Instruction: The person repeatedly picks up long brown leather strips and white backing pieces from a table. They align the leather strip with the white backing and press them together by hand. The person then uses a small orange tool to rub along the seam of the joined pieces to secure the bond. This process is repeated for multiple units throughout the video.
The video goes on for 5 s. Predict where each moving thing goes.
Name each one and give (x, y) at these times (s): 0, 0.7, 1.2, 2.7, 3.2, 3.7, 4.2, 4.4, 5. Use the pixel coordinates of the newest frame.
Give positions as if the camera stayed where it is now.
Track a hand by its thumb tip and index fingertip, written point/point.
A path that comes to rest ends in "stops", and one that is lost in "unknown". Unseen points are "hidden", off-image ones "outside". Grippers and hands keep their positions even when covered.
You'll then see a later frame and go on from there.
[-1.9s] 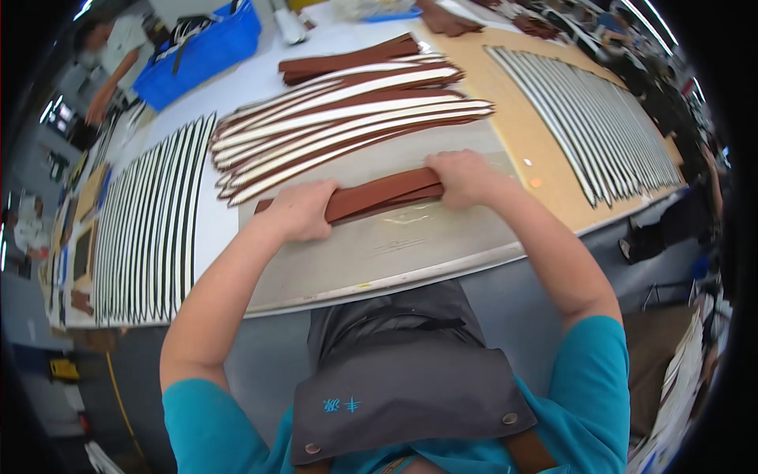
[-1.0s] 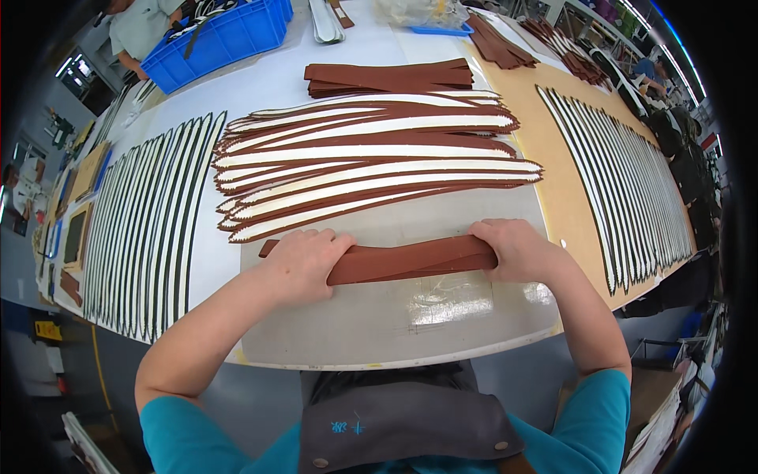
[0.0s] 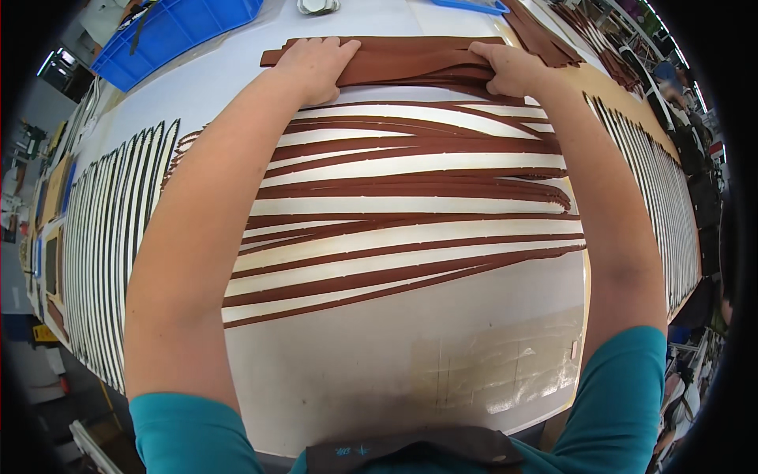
stack of plain brown leather strips: (409, 57) (413, 79) (410, 70) (423, 102) stops
bundle of brown and white strips: (397, 258) (397, 258) (397, 258) (407, 234) (383, 213) (390, 222) (404, 243) (402, 249) (384, 244)
brown leather strip with white backing: hidden hidden hidden hidden (380, 229) (381, 251) (410, 275) (415, 286) (409, 342)
left hand: (326, 87)/(355, 42) (332, 92)/(353, 61) (328, 83)/(324, 49) (336, 284)/(339, 249) (345, 262)/(338, 221) (349, 276)/(346, 243) (337, 297)/(337, 266) (330, 308)/(331, 274) (323, 391)/(323, 364)
right hand: (496, 87)/(472, 56) (502, 100)/(489, 71) (506, 89)/(497, 61) (520, 259)/(519, 222) (513, 244)/(517, 215) (521, 267)/(524, 239) (514, 289)/(516, 260) (512, 299)/(513, 273) (528, 304)/(534, 287)

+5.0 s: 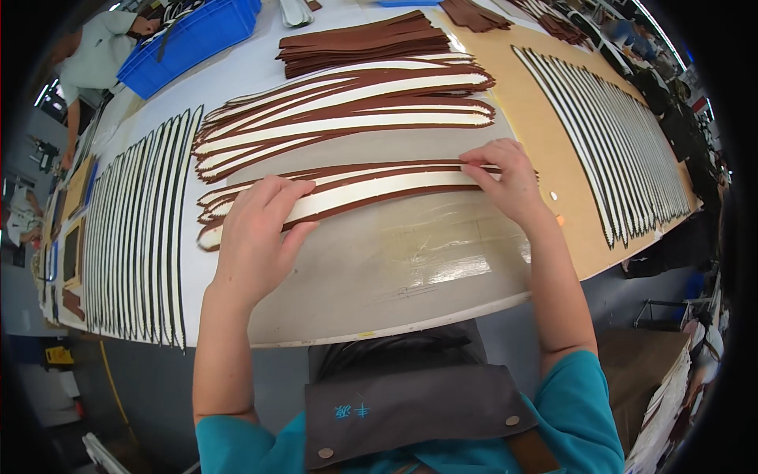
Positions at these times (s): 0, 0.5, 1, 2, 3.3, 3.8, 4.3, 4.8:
brown leather strip with white backing: (370, 188) (391, 243) (410, 240) (405, 241) (401, 247) (386, 248) (380, 247) (375, 250)
left hand: (308, 226)/(305, 189) (302, 281)/(305, 249) (401, 281)/(412, 247) (449, 248)/(465, 233) (449, 248)/(468, 234) (444, 251)/(470, 233) (450, 247)/(474, 232) (458, 244)/(479, 234)
right hand: (470, 173)/(469, 158) (498, 264)/(501, 241) (508, 251)/(520, 223) (514, 249)/(522, 222) (513, 249)/(522, 225) (515, 238)/(524, 213) (493, 228)/(499, 216) (486, 231)/(487, 226)

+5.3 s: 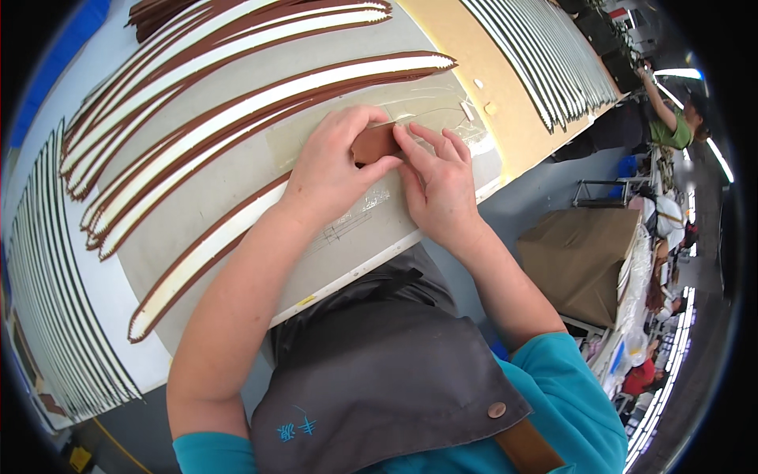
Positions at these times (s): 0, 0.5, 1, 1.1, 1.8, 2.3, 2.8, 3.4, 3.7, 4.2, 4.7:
brown leather strip with white backing: (267, 201) (262, 203) (266, 203) (261, 206) (241, 220) (249, 217) (246, 216) (251, 212) (242, 215) (239, 211) (262, 192)
left hand: (389, 161)/(383, 131) (372, 163)/(379, 137) (368, 168)/(378, 137) (369, 168)/(378, 135) (339, 173)/(345, 149) (321, 176)/(331, 157) (304, 201)/(314, 160) (322, 176)/(322, 155) (339, 168)/(332, 143) (334, 163)/(334, 152) (325, 186)/(336, 163)
right hand: (408, 165)/(397, 128) (390, 183)/(399, 129) (385, 183)/(393, 134) (385, 179)/(391, 134) (389, 178)/(396, 134) (353, 204)/(341, 150) (371, 196)/(356, 136) (368, 144)/(380, 122) (381, 134)/(391, 119) (398, 146)/(400, 135) (405, 173)/(397, 142)

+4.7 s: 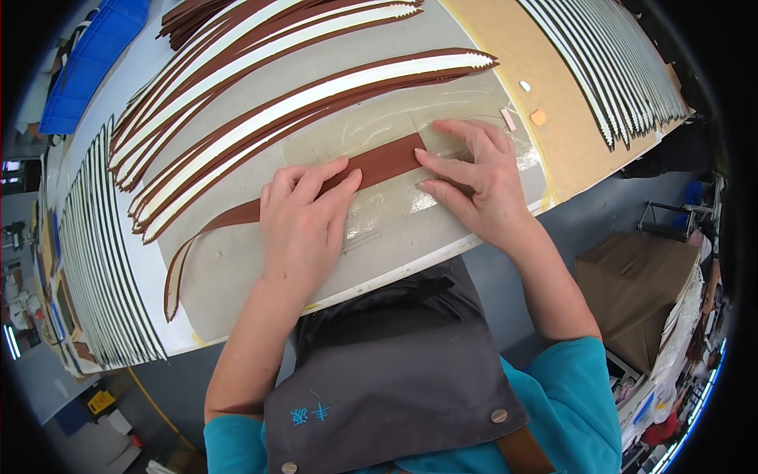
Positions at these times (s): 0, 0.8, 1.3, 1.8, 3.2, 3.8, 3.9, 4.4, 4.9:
brown leather strip with white backing: (278, 201) (292, 203) (295, 195) (294, 193) (265, 214) (265, 216) (264, 215) (281, 207) (264, 213)
left hand: (343, 198)/(355, 176) (341, 200)/(353, 177) (340, 200)/(352, 179) (333, 201)/(344, 179) (327, 216)/(337, 186) stops
right hand: (432, 188)/(422, 155) (432, 183)/(420, 158) (430, 187)/(415, 158) (445, 167)/(438, 140) (434, 187)/(418, 157) (436, 182)/(420, 154) (436, 183)/(421, 154) (516, 134)/(517, 113) (537, 114)/(547, 109)

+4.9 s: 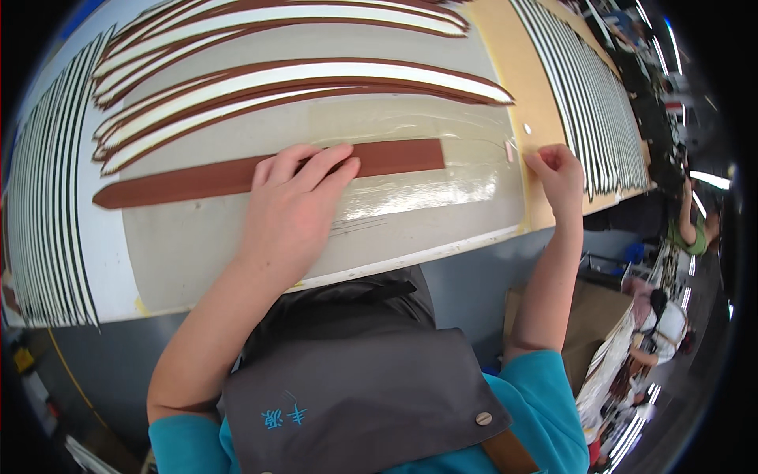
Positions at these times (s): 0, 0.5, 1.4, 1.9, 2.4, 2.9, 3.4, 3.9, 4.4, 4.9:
brown leather strip with white backing: (261, 173) (251, 172) (248, 174) (248, 171) (244, 172) (246, 172) (249, 173) (255, 172) (376, 64) (331, 154)
small orange tool: (533, 159) (371, 145) (371, 144) (377, 170) (373, 173) (411, 161) (482, 153) (532, 151) stops
left hand: (328, 192)/(348, 164) (337, 193)/(355, 163) (340, 191)/(357, 164) (340, 189)/(354, 163) (340, 191)/(353, 163) (338, 188)/(352, 162) (330, 186)/(348, 162) (352, 173)/(359, 140) unknown
right hand: (525, 153)/(533, 152) (366, 130)/(377, 127) (368, 128)/(379, 127) (375, 152)/(387, 152) (370, 160)/(382, 162) (414, 144)/(423, 143) (534, 140)/(537, 138) (425, 148)/(447, 133) (338, 221)/(336, 98) (401, 180)/(397, 130)

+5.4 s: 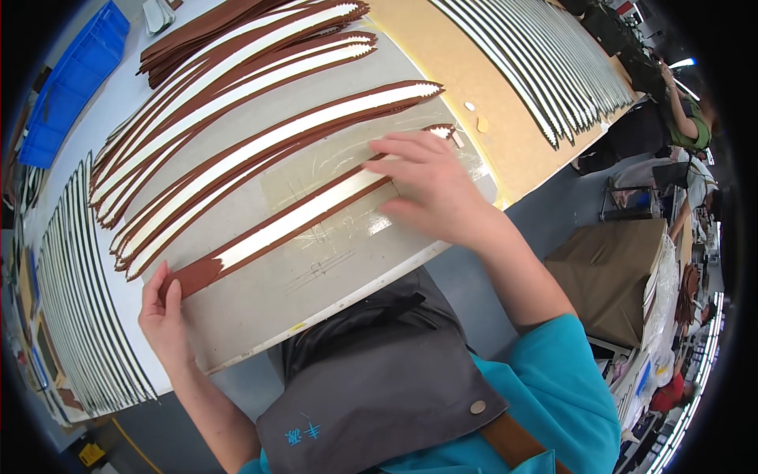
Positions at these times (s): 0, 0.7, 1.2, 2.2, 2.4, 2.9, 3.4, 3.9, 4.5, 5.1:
brown leather strip with white backing: (302, 214) (313, 211) (319, 209) (329, 201) (328, 201) (291, 220) (289, 218) (275, 222) (267, 228) (250, 239)
left hand: (174, 285)/(164, 264) (161, 281)/(153, 262) (206, 246)/(202, 227) (366, 198)/(374, 176) (364, 199)/(373, 177) (367, 195)/(377, 177) (373, 191)/(384, 173) (381, 186)/(372, 148) (355, 196)/(368, 173) (354, 203)/(357, 171)
right hand: (390, 202)/(377, 170) (429, 181)/(438, 149) (431, 179)/(438, 150) (434, 179)/(436, 151) (433, 179)/(435, 151) (438, 157)/(442, 129) (399, 165)/(399, 155) (394, 175)/(384, 165) (400, 206)/(383, 178) (385, 210)/(379, 166)

